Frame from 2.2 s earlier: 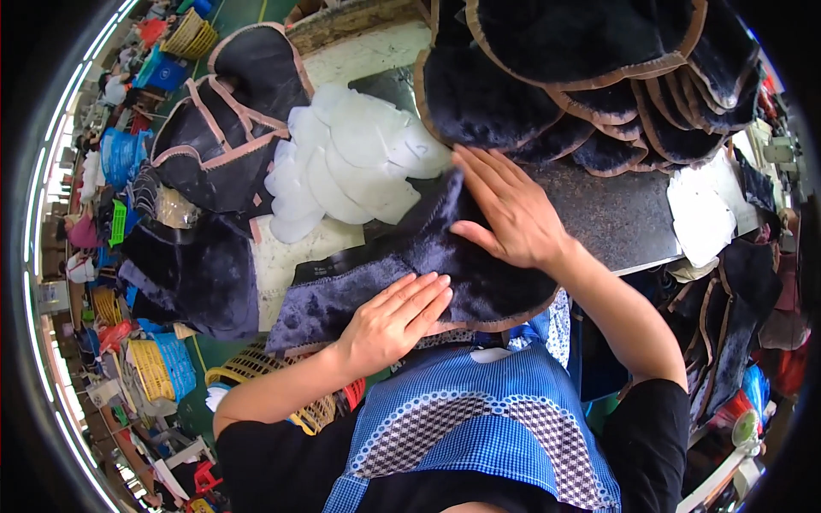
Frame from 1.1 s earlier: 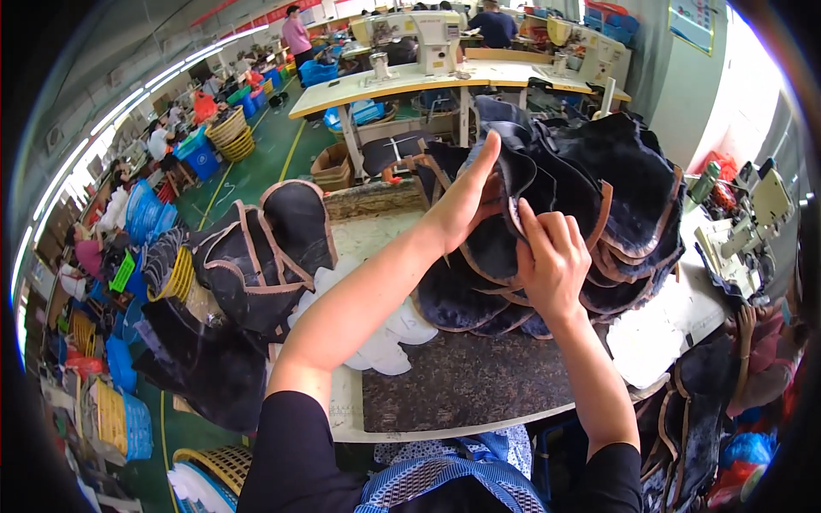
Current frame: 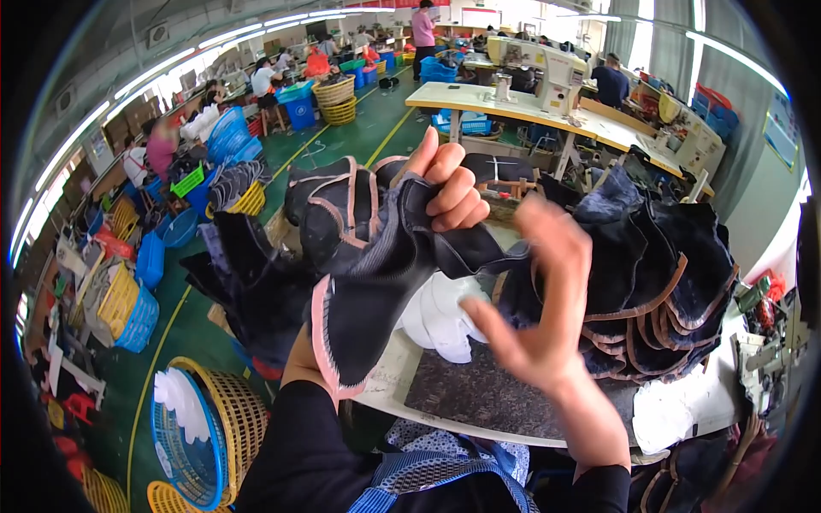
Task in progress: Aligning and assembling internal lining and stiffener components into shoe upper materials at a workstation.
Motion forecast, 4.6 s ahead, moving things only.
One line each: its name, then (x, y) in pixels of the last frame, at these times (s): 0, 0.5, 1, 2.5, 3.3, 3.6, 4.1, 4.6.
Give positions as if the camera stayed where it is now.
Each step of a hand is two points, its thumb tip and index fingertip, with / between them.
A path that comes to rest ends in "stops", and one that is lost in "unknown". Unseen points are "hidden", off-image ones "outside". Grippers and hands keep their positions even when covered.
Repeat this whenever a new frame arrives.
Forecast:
fur-lined black boot upper with tan trim: (391, 276) (443, 305) (481, 337) (542, 347) (554, 348) (549, 345) (531, 324) (530, 163)
left hand: (436, 128)/(435, 185) (377, 282)/(411, 206) (434, 341)/(431, 320) (494, 334)/(462, 312) (533, 303)/(496, 280) (540, 265)/(554, 248) (503, 276)/(509, 260) (439, 185)/(433, 119)
right hand: (463, 307)/(515, 209) (481, 328)/(487, 323) (508, 329)/(496, 335) (552, 354)/(586, 354) (595, 316)/(598, 327) (624, 304)/(615, 311) (591, 281)/(582, 286) (614, 197)/(618, 192)

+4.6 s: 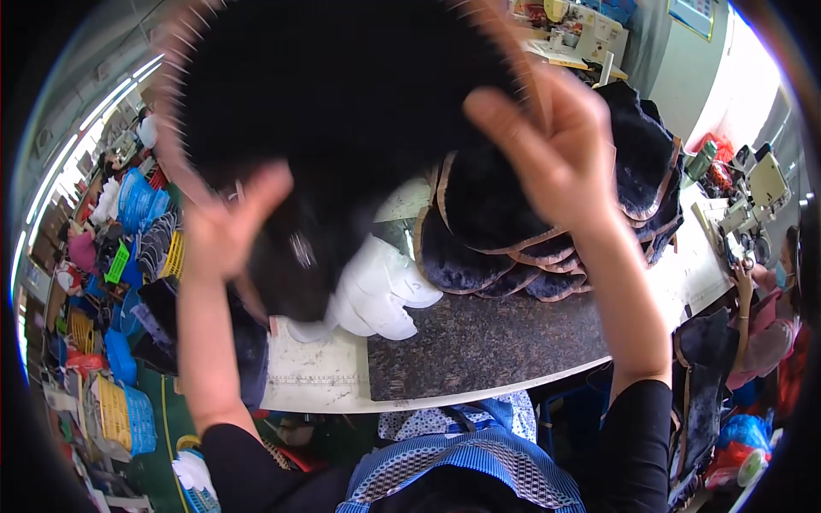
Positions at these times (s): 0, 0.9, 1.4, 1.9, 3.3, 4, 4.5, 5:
fur-lined black boot upper with tan trim: (333, 115) (550, 143) (519, 142) stops
black leather boot upper with tan trim: (244, 240) (244, 240) (239, 244) (293, 137) (455, 360) (461, 357) stops
left hand: (281, 179)/(252, 114) (499, 150)/(520, 116) (229, 208)/(201, 186) (244, 232)/(237, 199) (375, 347)/(371, 339) (387, 314)/(373, 295) (387, 311)/(372, 299) (387, 312)/(368, 300)
right hand: (474, 104)/(481, 97) (613, 180)/(584, 151) (607, 200)/(601, 198) (544, 256)/(493, 269) (409, 305)/(408, 299) (378, 238)/(372, 231) (381, 240)/(366, 232) (383, 252)/(373, 250)

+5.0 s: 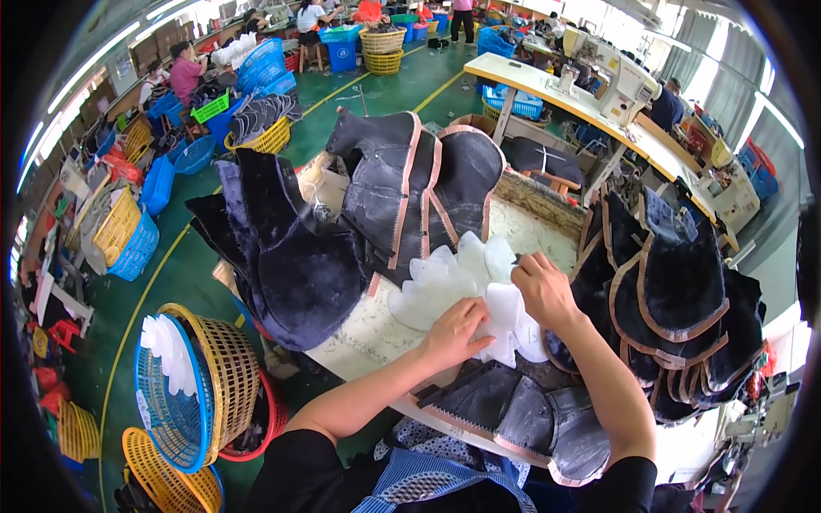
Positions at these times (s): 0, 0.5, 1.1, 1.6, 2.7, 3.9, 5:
black leather boot upper with tan trim: (523, 413) (523, 413) (523, 413) (523, 413) (553, 410) (561, 422) (559, 428)
white notched heel stiffener: (504, 308) (548, 390) (513, 404) (501, 411) (510, 405) (517, 417) (509, 416)
left hand: (491, 339)/(484, 319) (507, 378)/(510, 339) (491, 389)/(478, 392) (483, 391)/(465, 396) (502, 400)/(518, 389) (525, 448)/(507, 419) (487, 437)/(509, 426)
right hand: (525, 288)/(518, 281) (600, 396)/(603, 390) (551, 417)/(545, 428) (532, 418)/(530, 432) (516, 417)/(524, 399) (546, 450)/(524, 435) (550, 469)/(535, 477)

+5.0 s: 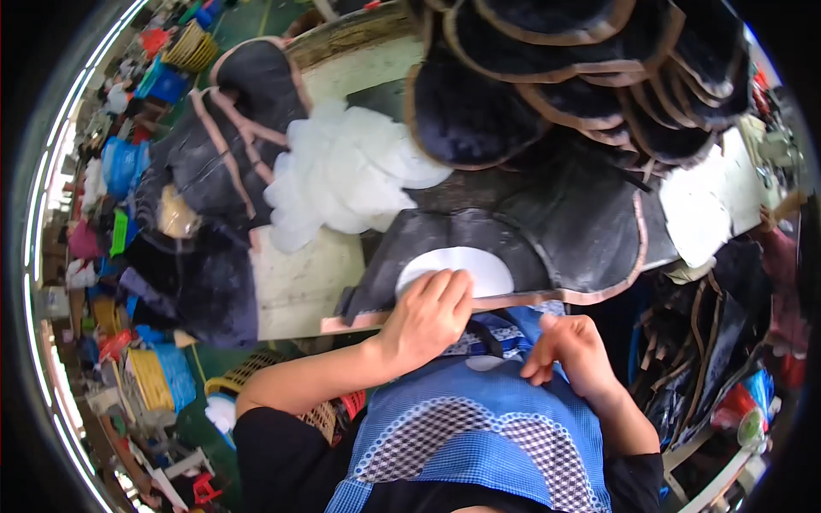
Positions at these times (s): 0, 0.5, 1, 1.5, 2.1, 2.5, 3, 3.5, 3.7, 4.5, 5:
black leather boot upper with tan trim: (532, 244) (541, 208) (541, 208) (541, 208) (541, 208) (541, 208) (520, 218) (535, 222) (543, 214) (517, 213) (517, 213)
white notched heel stiffener: (459, 267) (457, 257) hidden hidden (446, 254) stops
white half-moon toe stiffener: hidden hidden (660, 225) (762, 207) (561, 257) (560, 263) (612, 240) (624, 243) (625, 239) (611, 250) (611, 250)
dark navy fur lining piece: (195, 285) (195, 285) (195, 285) (195, 285) (195, 285) (195, 285) (195, 285) (208, 277) (205, 280) (93, 318) (469, 366)
left hand: (452, 306)/(466, 279) (452, 282)/(471, 246) (640, 279)/(660, 256) (681, 262)/(680, 212) (575, 263)/(553, 257) (577, 269)/(558, 257) (548, 311)/(563, 269) (156, 232)/(131, 242) (164, 264)/(155, 285) (264, 312)/(231, 240) (392, 300)/(415, 260)
right hand: (547, 307)/(534, 328) (669, 249)/(671, 245) (678, 246)/(678, 234) (778, 245)/(774, 233) (606, 278)/(598, 293) (605, 284)/(600, 294) (638, 254)/(645, 269) (640, 222)/(644, 247) (633, 189)/(641, 224) (223, 245)/(285, 200) (553, 290)/(589, 278)

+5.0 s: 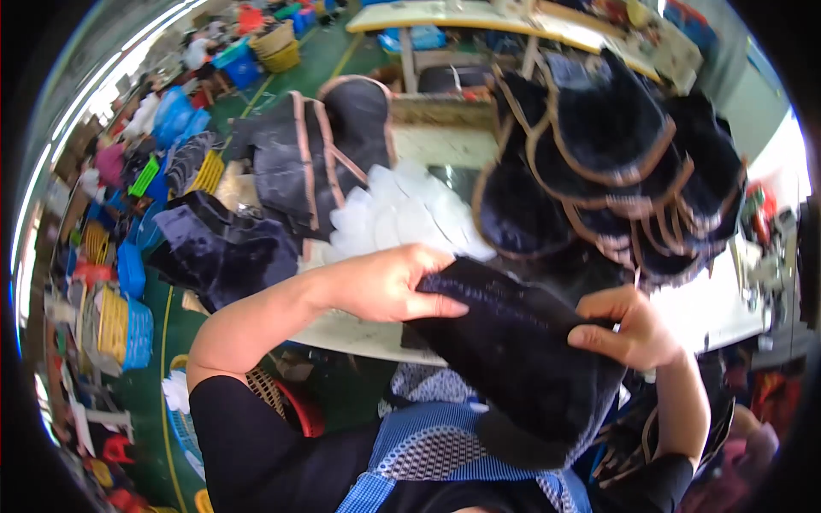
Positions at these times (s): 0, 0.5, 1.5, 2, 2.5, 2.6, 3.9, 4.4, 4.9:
black leather boot upper with tan trim: (564, 276) (564, 276) (564, 276) (564, 276) (564, 276) (564, 276) (518, 264) (533, 256) (514, 271)
dark navy fur lining piece: (526, 359) (556, 383) (499, 309) (497, 306) (493, 304) (489, 305) (500, 329) (493, 334) (505, 334)
left hand: (466, 320)/(483, 302) (513, 343)/(480, 342) (459, 288)/(438, 291) (460, 285)/(439, 292) (459, 287)/(443, 290) (457, 292)/(441, 291) (467, 314)/(472, 306) (466, 312)/(472, 304) (459, 323)/(479, 315)
right hand: (568, 342)/(591, 343) (610, 379)/(620, 387) (540, 305)/(547, 306) (540, 301)/(546, 305) (508, 290)/(518, 277) (495, 293)/(503, 282) (553, 327)/(554, 290) (545, 344)/(545, 332) (549, 313)/(553, 309)

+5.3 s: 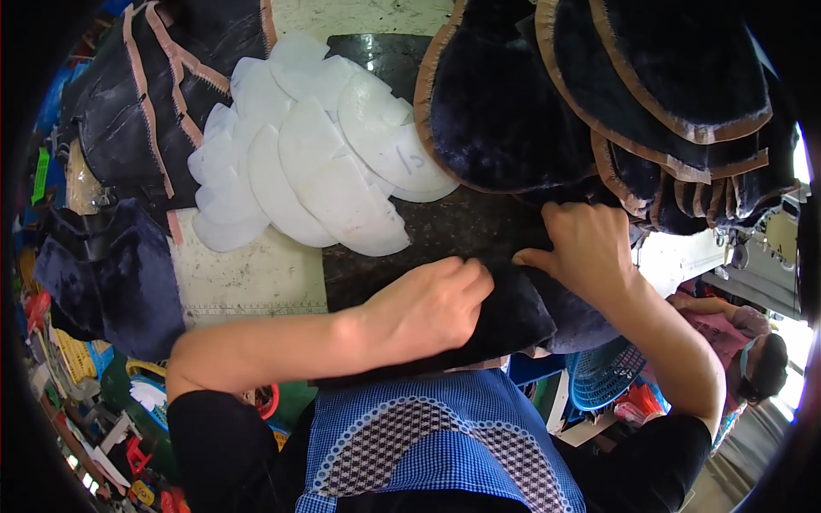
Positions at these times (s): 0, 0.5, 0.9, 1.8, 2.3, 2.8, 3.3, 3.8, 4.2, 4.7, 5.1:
black leather boot upper with tan trim: (513, 256) (530, 239) (504, 250) (581, 287) (577, 282) (585, 286) (557, 292) (526, 249) (671, 232) (702, 241) (682, 251)
dark navy fur lining piece: (507, 314) (523, 311) (504, 303) (524, 360) (544, 356) (557, 362) (583, 324) (597, 249) (747, 149) (772, 198) hidden
left hand: (443, 306)/(453, 288) (470, 291)/(509, 255) (462, 267)/(520, 221) (573, 341)/(590, 308) (585, 323)/(589, 306) (602, 317)/(582, 298) (542, 300)/(508, 280) (546, 246)/(562, 271) (668, 305)/(685, 233) (706, 326)/(727, 260) (752, 285)/(750, 234)
right hand: (534, 258)/(563, 234) (566, 232)/(571, 230) (528, 217)/(539, 219) (606, 320)/(623, 322) (612, 321)/(630, 314) (614, 322)/(630, 325) (673, 278)/(696, 278) (587, 342)/(625, 356) (681, 321)/(693, 310) (716, 319)/(717, 313) (705, 321)/(711, 314)

